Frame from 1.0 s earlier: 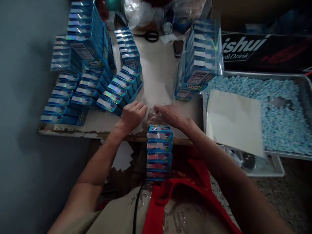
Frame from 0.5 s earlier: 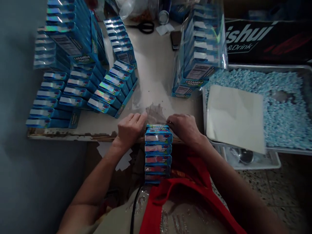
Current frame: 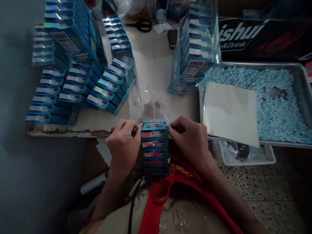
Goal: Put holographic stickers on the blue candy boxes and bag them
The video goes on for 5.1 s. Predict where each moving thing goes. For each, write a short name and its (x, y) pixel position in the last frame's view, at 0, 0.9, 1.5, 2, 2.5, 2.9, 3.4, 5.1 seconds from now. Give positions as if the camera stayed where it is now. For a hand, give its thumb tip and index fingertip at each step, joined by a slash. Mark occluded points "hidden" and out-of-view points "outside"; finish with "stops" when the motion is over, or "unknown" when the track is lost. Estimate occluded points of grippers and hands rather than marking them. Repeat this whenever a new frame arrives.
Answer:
display tray of blue candy boxes: (156, 148) (155, 148) (153, 148) (150, 147) (150, 147) (149, 147) (162, 149) (154, 138)
clear plastic bag: (149, 104) (150, 113) (149, 115) (145, 117) (145, 117) (148, 116) (167, 119) (162, 141)
left hand: (138, 125)/(137, 131) (136, 136)/(138, 135) (134, 138)/(134, 137) (131, 139)/(126, 140) (131, 134)/(133, 132) (135, 137)/(134, 142) (154, 137)/(149, 141) unknown
right hand: (170, 126)/(170, 130) (169, 134)/(167, 137) (167, 138)/(163, 138) (162, 137)/(160, 138) (162, 136)/(159, 137) (162, 136)/(160, 139) (187, 141)/(186, 147) (175, 171)/(177, 153)

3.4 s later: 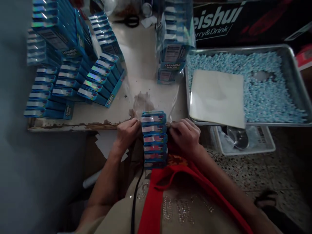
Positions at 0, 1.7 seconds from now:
display tray of blue candy boxes: (155, 138) (147, 129)
clear plastic bag: (154, 107) (148, 127)
right hand: (173, 126)/(172, 132) (163, 155)/(162, 136)

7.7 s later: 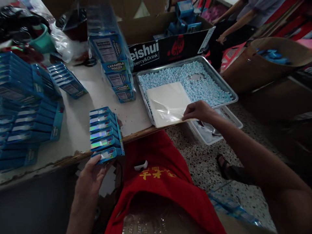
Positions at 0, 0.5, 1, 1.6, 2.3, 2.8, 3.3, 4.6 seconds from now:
display tray of blue candy boxes: (105, 134) (105, 160) (102, 155) (97, 150) (97, 150) (97, 150) (97, 150) (97, 153)
clear plastic bag: (178, 116) (74, 76) (109, 128) (106, 126) (108, 127) (109, 124) (106, 123) (96, 120)
clear plastic bag: hidden hidden hidden hidden (162, 127) (173, 107) (158, 121) (160, 121)
left hand: (100, 157)/(102, 149) (112, 183)/(108, 164) unknown
right hand: (181, 117)/(184, 116) (112, 120)/(103, 124) (104, 124)/(106, 126) (109, 126)/(111, 127) (132, 130)/(139, 125) (141, 115)/(150, 113) (131, 116)/(138, 115) (113, 129)/(115, 132)

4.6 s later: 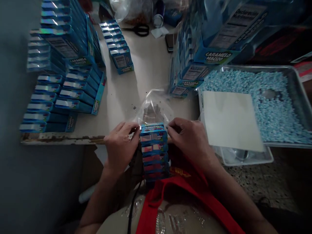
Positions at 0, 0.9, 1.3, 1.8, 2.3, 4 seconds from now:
display tray of blue candy boxes: (155, 152) (153, 154) (155, 152) (155, 150) (157, 156) (162, 159)
clear plastic bag: (154, 109) (151, 110) (152, 103) (147, 108) (153, 120) (164, 137)
left hand: (137, 127)/(139, 129) (135, 138)/(137, 138) (136, 141)/(134, 141) (136, 137)/(139, 136) (140, 142)/(141, 141) (155, 175)/(154, 175)
right hand: (169, 126)/(168, 129) (168, 141)/(167, 144) (170, 142)/(168, 142) (169, 131)/(168, 134) (170, 140)/(167, 144) (183, 172)/(185, 174)

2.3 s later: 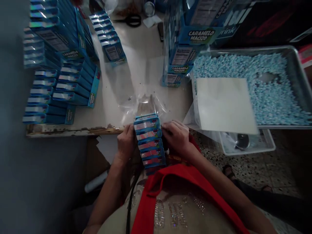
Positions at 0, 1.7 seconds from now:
clear plastic bag: (145, 109) (158, 126)
left hand: (134, 131)/(136, 130) (150, 161)/(150, 162)
right hand: (161, 127)/(160, 131) (177, 158)/(179, 160)

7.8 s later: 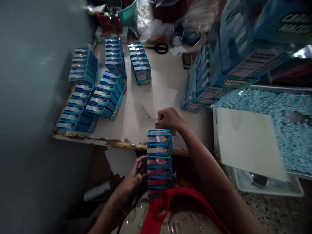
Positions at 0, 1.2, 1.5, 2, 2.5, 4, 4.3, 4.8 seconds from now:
display tray of blue candy boxes: hidden (159, 156) (159, 156) (160, 158) (160, 158) (165, 163) (163, 167) (167, 141)
clear plastic bag: (155, 114) (157, 112) (160, 118) (155, 120) (151, 121) (169, 133) (169, 151) (174, 146)
right hand: (158, 122)/(158, 121) (171, 129)/(169, 131) (173, 130)/(171, 132) (173, 141)/(170, 143) (176, 149)/(171, 148) (183, 172)/(187, 180) (191, 194)/(193, 198) (186, 183)/(190, 157)

